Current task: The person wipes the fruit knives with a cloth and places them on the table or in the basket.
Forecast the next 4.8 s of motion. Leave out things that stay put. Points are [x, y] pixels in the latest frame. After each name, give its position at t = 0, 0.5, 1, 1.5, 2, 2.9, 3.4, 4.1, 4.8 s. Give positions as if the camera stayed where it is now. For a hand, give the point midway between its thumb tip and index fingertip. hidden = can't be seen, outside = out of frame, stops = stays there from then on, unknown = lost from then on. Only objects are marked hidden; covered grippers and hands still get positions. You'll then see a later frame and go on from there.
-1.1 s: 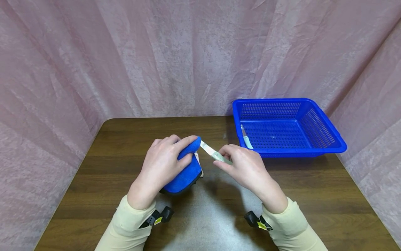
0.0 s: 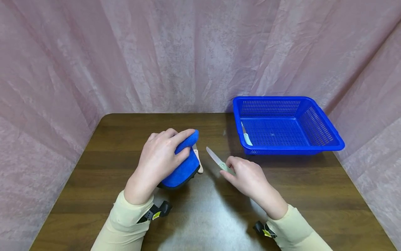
blue cloth: [182, 165] [179, 167] [174, 175] stops
green-handled fruit knife: [221, 164] [220, 162] [216, 155] [213, 153] [214, 153] [213, 141] stops
left hand: [190, 138] [188, 140] [182, 150] [182, 155] [182, 155] [182, 156] [182, 155] [182, 156] [183, 153]
right hand: [223, 171] [221, 167] [219, 158] [217, 156] [218, 156] [207, 157] [197, 164] [200, 162] [204, 163]

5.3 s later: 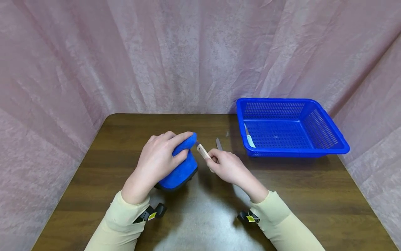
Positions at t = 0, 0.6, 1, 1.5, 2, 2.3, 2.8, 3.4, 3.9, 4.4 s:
cream-handled fruit knife: [202, 150] [201, 143] [200, 141] [201, 140] stops
right hand: [205, 161] [204, 156] [203, 155] [203, 155] [205, 155] [204, 156] [204, 152] [206, 154] stops

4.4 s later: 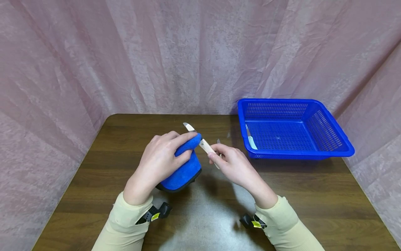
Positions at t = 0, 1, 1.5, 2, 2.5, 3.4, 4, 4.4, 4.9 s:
blue cloth: [184, 169] [185, 170] [184, 169] [180, 165] [178, 163] stops
left hand: [192, 141] [194, 143] [192, 141] [188, 138] [185, 136] [180, 133] stops

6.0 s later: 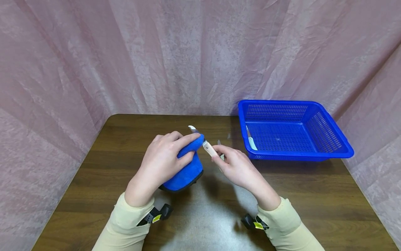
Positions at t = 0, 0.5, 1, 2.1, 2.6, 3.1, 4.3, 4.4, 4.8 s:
blue cloth: [185, 169] [189, 174] [188, 174] [182, 168] [181, 166] [179, 164] [186, 169] [188, 171] [193, 176]
cream-handled fruit knife: [207, 146] [209, 148] [209, 149] [210, 149] [210, 149] [211, 149] [212, 149] stops
left hand: [194, 143] [199, 148] [199, 148] [190, 141] [189, 139] [186, 137] [194, 141] [196, 143] [203, 149]

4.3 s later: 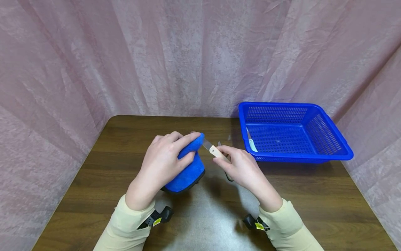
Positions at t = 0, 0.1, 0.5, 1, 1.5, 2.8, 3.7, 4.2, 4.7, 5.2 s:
blue cloth: [187, 170] [189, 172] [193, 176] [191, 176] [189, 174] [185, 170] [185, 169] [185, 170] [188, 173] [191, 175]
left hand: [195, 142] [197, 144] [204, 150] [202, 149] [199, 147] [193, 142] [193, 142] [195, 143] [199, 146] [201, 149]
right hand: [212, 158] [213, 158] [213, 157] [212, 157] [212, 159] [212, 158] [213, 156] [214, 148] [215, 155] [213, 157]

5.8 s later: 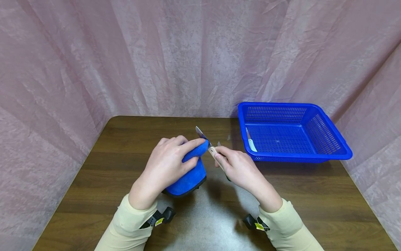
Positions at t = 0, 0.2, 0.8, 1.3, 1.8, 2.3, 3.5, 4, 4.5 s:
blue cloth: [189, 174] [188, 174] [187, 173] [190, 175] [187, 173] [185, 171] [183, 169] stops
left hand: [198, 147] [198, 146] [198, 146] [200, 150] [197, 147] [194, 144] [191, 141] [191, 141] [189, 139]

